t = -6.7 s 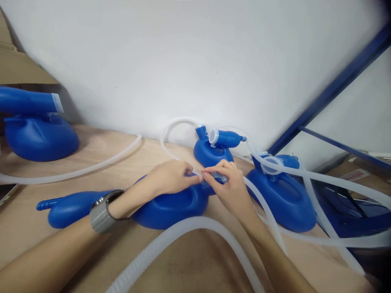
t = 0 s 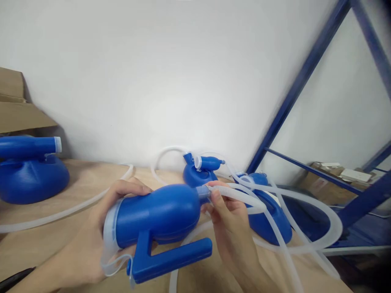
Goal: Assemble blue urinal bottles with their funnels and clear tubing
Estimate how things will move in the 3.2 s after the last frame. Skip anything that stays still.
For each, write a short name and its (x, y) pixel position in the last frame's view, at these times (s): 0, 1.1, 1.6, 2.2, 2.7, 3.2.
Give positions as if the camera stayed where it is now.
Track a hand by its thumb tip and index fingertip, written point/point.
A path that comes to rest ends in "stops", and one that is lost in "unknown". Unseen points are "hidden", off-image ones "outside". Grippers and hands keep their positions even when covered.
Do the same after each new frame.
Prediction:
blue urinal bottle: (171, 239) (171, 239) (171, 239) (163, 221) (166, 220) (157, 205)
blue funnel with handle: (158, 216) (161, 215) (153, 199) (146, 184) (164, 189) (161, 179)
clear corrugated tube: (241, 195) (244, 195) (246, 195) (222, 199) (238, 212) (236, 222)
right hand: (212, 185)/(206, 185) (206, 194)/(205, 176) (204, 194)/(201, 179) (187, 207)/(185, 185) (181, 221)/(185, 200) (184, 227)/(171, 207)

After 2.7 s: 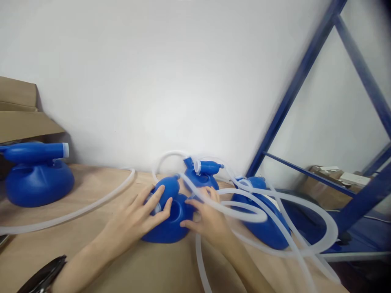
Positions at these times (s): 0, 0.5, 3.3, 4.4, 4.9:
blue urinal bottle: (166, 222) (158, 207) (122, 173) stops
blue funnel with handle: (165, 191) (161, 182) (119, 149) stops
clear corrugated tube: (235, 213) (234, 224) (104, 233) stops
blue urinal bottle: (202, 181) (202, 181) (208, 243) (219, 243) (208, 250)
blue funnel with handle: (209, 168) (209, 168) (226, 217) (236, 225) (230, 231)
clear corrugated tube: (161, 158) (161, 158) (161, 158) (161, 158) (139, 280)
translucent funnel lid: (197, 166) (197, 166) (204, 224) (231, 234) (233, 250)
left hand: (152, 207)/(169, 203) (176, 220)/(186, 197) (137, 197)/(156, 190) (168, 169)/(169, 167) (188, 205)/(186, 204)
right hand: (181, 223)/(185, 202) (184, 228)/(171, 209) (239, 230)/(221, 201) (213, 213)/(229, 230) (213, 227)/(222, 236)

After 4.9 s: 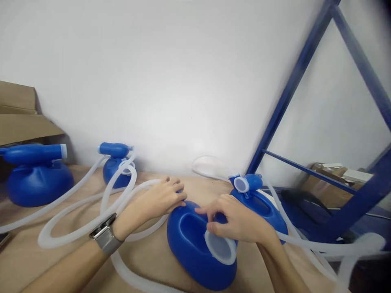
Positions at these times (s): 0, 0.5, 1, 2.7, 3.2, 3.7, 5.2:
blue urinal bottle: (200, 247) (195, 244) (191, 242) (185, 246) (192, 249) (192, 242) (179, 218)
blue funnel with handle: (222, 228) (224, 233) (227, 235) (224, 244) (224, 244) (225, 219) (192, 208)
clear corrugated tube: (127, 275) (138, 215) (124, 262) stops
translucent funnel lid: (221, 247) (222, 252) (221, 250) (218, 262) (223, 263) (224, 238) (169, 196)
small white ring: hidden hidden (166, 196) (160, 195) hidden hidden (131, 207)
left hand: (184, 203)/(182, 202) (161, 169)/(168, 179) (171, 184)/(163, 189) (167, 183)/(149, 195) (159, 190)/(145, 194) (177, 211)/(180, 199) (179, 192)/(182, 184)
right hand: (207, 224)/(215, 233) (211, 233)/(216, 238) (216, 236)/(215, 233) (219, 250)/(213, 247) (213, 250)/(213, 245) (217, 213)/(210, 204) (185, 214)/(193, 194)

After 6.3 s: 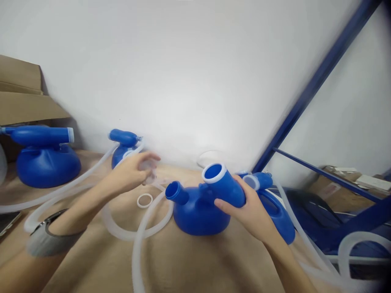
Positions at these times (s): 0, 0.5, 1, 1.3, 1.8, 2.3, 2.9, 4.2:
blue funnel with handle: (226, 186) (209, 199) (225, 206) (226, 187) (209, 208) (183, 174) (188, 180) (199, 190)
clear corrugated tube: (137, 248) (137, 248) (137, 248) (137, 248) (137, 248) (289, 196) (287, 207) hidden
translucent funnel lid: (148, 169) (142, 181) (132, 200) (122, 218) stops
large white ring: (214, 173) (191, 188) (165, 195) (151, 202) (121, 218) stops
left hand: (150, 170)/(158, 161) (190, 197)/(185, 198) (161, 209)/(151, 210) (143, 213)/(137, 209) (206, 220)/(205, 185) (180, 162)/(170, 169) (187, 172)/(178, 172) (176, 195)/(197, 184)
right hand: (212, 197)/(218, 175) (204, 208)/(210, 181) (222, 214)/(221, 186) (221, 196)/(227, 178) (203, 227)/(211, 183) (219, 199)/(213, 201) (223, 184)/(213, 192) unknown

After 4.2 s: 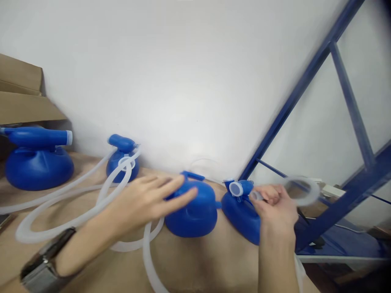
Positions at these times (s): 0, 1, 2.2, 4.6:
blue funnel with handle: (192, 194) (141, 185) (148, 187) (145, 180)
clear corrugated tube: hidden (237, 184) (243, 191) (238, 196)
small white ring: (141, 205) (141, 205) (147, 206) (173, 218)
large white ring: (128, 215) (128, 215) (128, 215) (136, 176)
left hand: (174, 197)/(191, 188) (140, 179)/(136, 174) (141, 215)/(137, 218) (143, 176)/(142, 173)

